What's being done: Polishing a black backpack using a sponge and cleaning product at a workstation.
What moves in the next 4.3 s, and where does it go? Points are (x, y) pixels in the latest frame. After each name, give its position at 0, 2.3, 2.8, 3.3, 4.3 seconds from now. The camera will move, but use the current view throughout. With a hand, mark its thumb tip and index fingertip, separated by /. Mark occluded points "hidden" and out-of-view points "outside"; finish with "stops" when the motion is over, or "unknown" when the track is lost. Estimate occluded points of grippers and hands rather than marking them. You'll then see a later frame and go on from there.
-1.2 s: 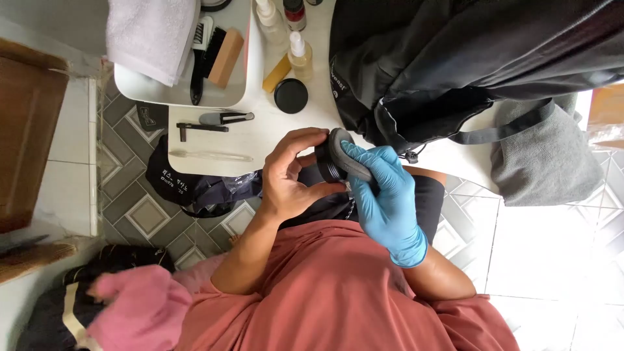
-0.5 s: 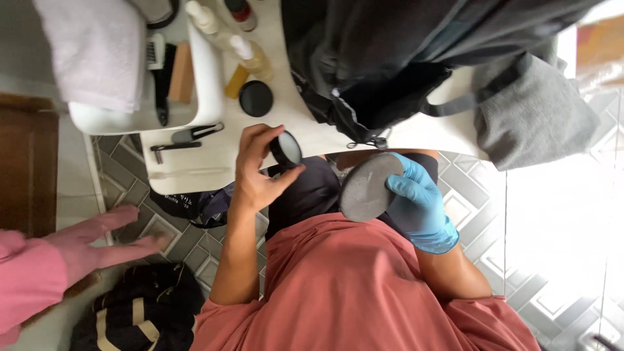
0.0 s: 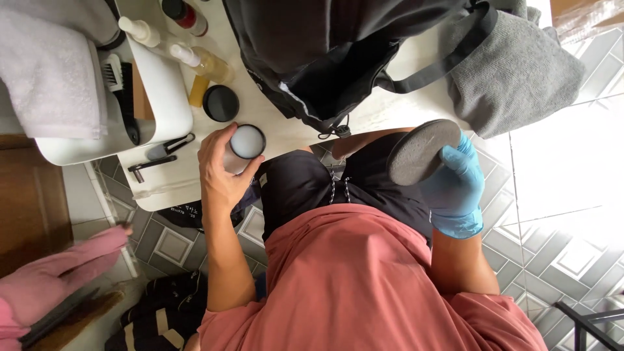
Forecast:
round dark grey sponge pad: (422, 152) (352, 104) (338, 92) (325, 92) (305, 108)
small black polish jar: (246, 143) (245, 170) stops
black backpack: (327, 49) hidden hidden (353, 31) (339, 29)
right hand: (446, 150)/(438, 140) (358, 128)/(337, 111) (331, 107)/(321, 89) (315, 112)/(300, 110) (308, 126)/(295, 120)

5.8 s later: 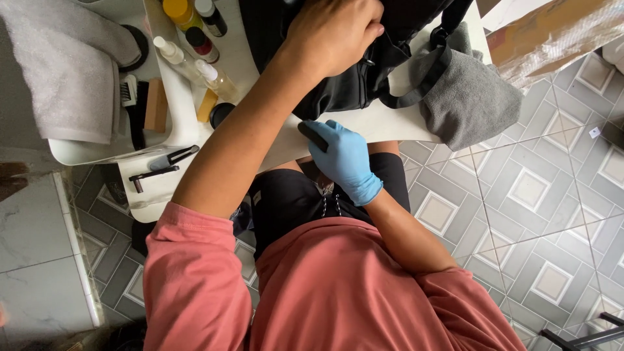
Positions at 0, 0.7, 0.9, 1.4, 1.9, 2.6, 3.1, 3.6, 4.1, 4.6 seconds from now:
round dark grey sponge pad: (313, 136) (351, 101) (326, 97) (317, 103) (319, 93) (317, 125) (315, 123) (316, 106) (324, 101) (263, 145)
black backpack: (336, 44) (344, 35) (343, 31) (342, 30) (340, 26) (343, 30) (340, 24) (338, 26) (337, 33) (329, 69)
left hand: (381, 27)/(367, 30) (374, 34)/(355, 46) (369, 35)/(352, 47) (368, 39)/(353, 49) (365, 40)/(342, 57) (370, 38)/(345, 52) (368, 40)/(346, 54) (361, 36)/(335, 52) (357, 37)/(338, 53) (362, 44)/(347, 52)
right hand: (310, 133)/(306, 118) (353, 109)/(345, 92) (327, 113)/(314, 99) (311, 117)/(302, 106) (322, 105)/(310, 93) (319, 143)/(314, 148) (310, 145)/(304, 147) (316, 118)/(297, 112) (323, 120)/(306, 112) (264, 167)/(242, 155)

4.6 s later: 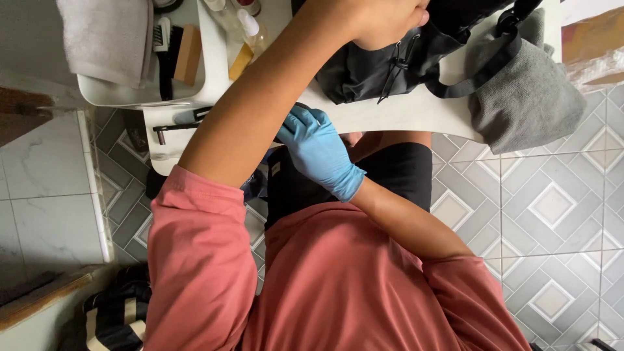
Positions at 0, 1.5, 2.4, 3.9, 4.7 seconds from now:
round dark grey sponge pad: (295, 115) (421, 94) (364, 113) (377, 85) (429, 91)
black backpack: (380, 41) (393, 24) (397, 13) (397, 6) (416, 1)
left hand: (425, 18)/(404, 25) (425, 23)/(385, 27) (424, 9)/(383, 22) outside/(382, 9) (409, 34)/(421, 19)
right hand: (292, 138)/(272, 122) (411, 103)/(422, 89) (372, 123)/(354, 103) (378, 106)/(359, 93) (437, 104)/(444, 69)

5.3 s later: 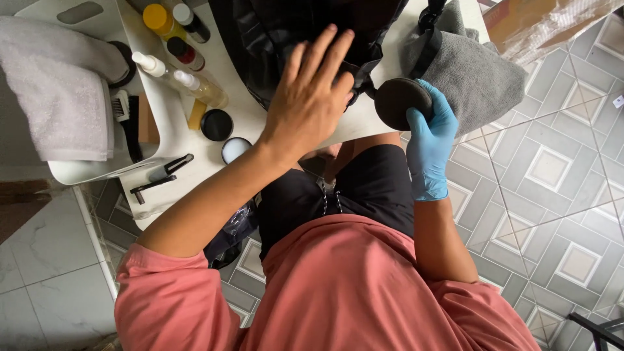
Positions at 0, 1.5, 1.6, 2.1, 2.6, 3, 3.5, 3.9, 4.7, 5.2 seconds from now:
round dark grey sponge pad: (402, 103) (330, 113) (338, 87) (342, 87) (330, 114) (314, 132) (305, 121) (330, 79) (333, 106) (326, 105)
black backpack: (314, 39) (310, 26) (309, 27) (307, 28) (308, 27) (307, 27) (304, 23) (307, 28) (304, 34) (305, 25)
left hand: (346, 85)/(337, 81) (345, 37)/(318, 55) (347, 36)/(316, 53) (346, 39)/(313, 57) (345, 37)/(310, 55) (342, 37)/(305, 53) (338, 38)/(300, 52) (340, 34)/(304, 50) (344, 39)/(328, 55) (332, 37)/(316, 48)
right hand: (412, 114)/(416, 83) (342, 126)/(325, 113) (340, 101)/(321, 88) (348, 109)/(325, 92) (339, 121)/(319, 112) (316, 143)/(302, 140) (310, 139)/(292, 135) (324, 100)/(306, 89) (336, 111)/(332, 90) (331, 120)/(320, 100)

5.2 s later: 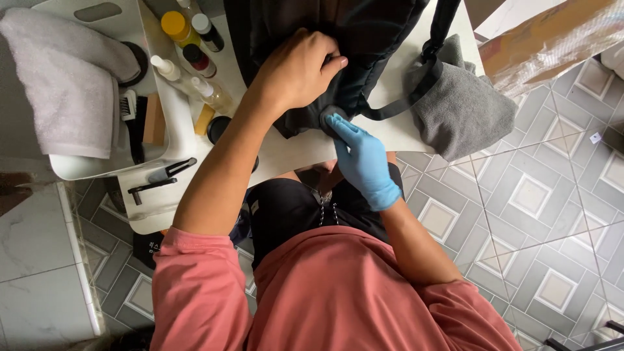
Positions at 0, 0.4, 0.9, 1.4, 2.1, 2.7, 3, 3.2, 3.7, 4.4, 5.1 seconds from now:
round dark grey sponge pad: (333, 121) (321, 113) (339, 97) (310, 114) (305, 132) (339, 124) (359, 87) (331, 117) (360, 98) (346, 112) (351, 129)
black backpack: (322, 47) (322, 48) (322, 45) (324, 41) (321, 32) (320, 35) (319, 36) (316, 31) (318, 35) (317, 41) (318, 30)
left hand: (347, 60)/(330, 68) (352, 48)/(340, 51) (350, 48)/(339, 51) (352, 50)/(341, 52) (343, 56)/(336, 57) (331, 59)/(330, 65) (334, 58)/(333, 63) (329, 61)/(328, 67) stops
right hand: (338, 136)/(329, 116) (326, 129)/(311, 119) (336, 120)/(318, 108) (310, 128)/(290, 121) (312, 150)/(291, 146) (351, 137)/(330, 122) (355, 108)/(341, 93) (338, 133)/(320, 118) (357, 123)/(341, 106) (352, 131)/(344, 109) (367, 141)/(354, 119)

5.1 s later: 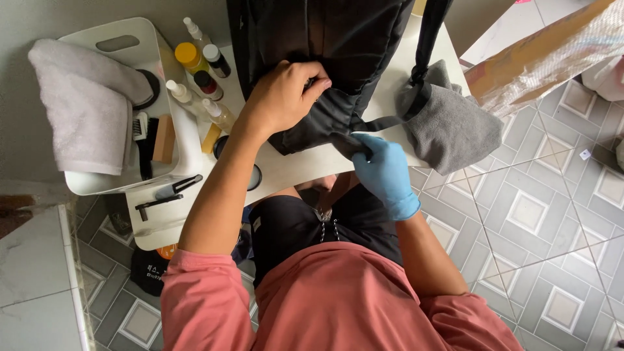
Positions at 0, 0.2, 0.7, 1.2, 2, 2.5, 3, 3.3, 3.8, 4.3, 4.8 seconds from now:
round dark grey sponge pad: (349, 147) (395, 127) (340, 84) (416, 69) (414, 106) (356, 156) (364, 121) (361, 147) (357, 147) (326, 157) (317, 159)
black backpack: (317, 60) (318, 58) (322, 53) (320, 69) (328, 74) (340, 64) (318, 71) (313, 69) stops
left hand: (329, 85)/(326, 90) (333, 118)/(331, 111) (340, 161)/(337, 154) (332, 37)/(297, 46) outside/(348, 12) (413, 68)/(361, 78) (341, 92)/(327, 111) (332, 77)/(310, 97) (330, 80)/(310, 100) (336, 65)/(312, 83) (337, 68)/(311, 84)
right hand: (363, 159)/(351, 138) (403, 145)/(404, 111) (343, 112)/(320, 91) (428, 100)/(428, 54) (409, 123)/(417, 96) (360, 157)/(360, 147) (360, 135)/(362, 119) (365, 155)/(355, 135) (361, 153)/(361, 150) (330, 171)/(324, 149) (326, 174)/(314, 153)

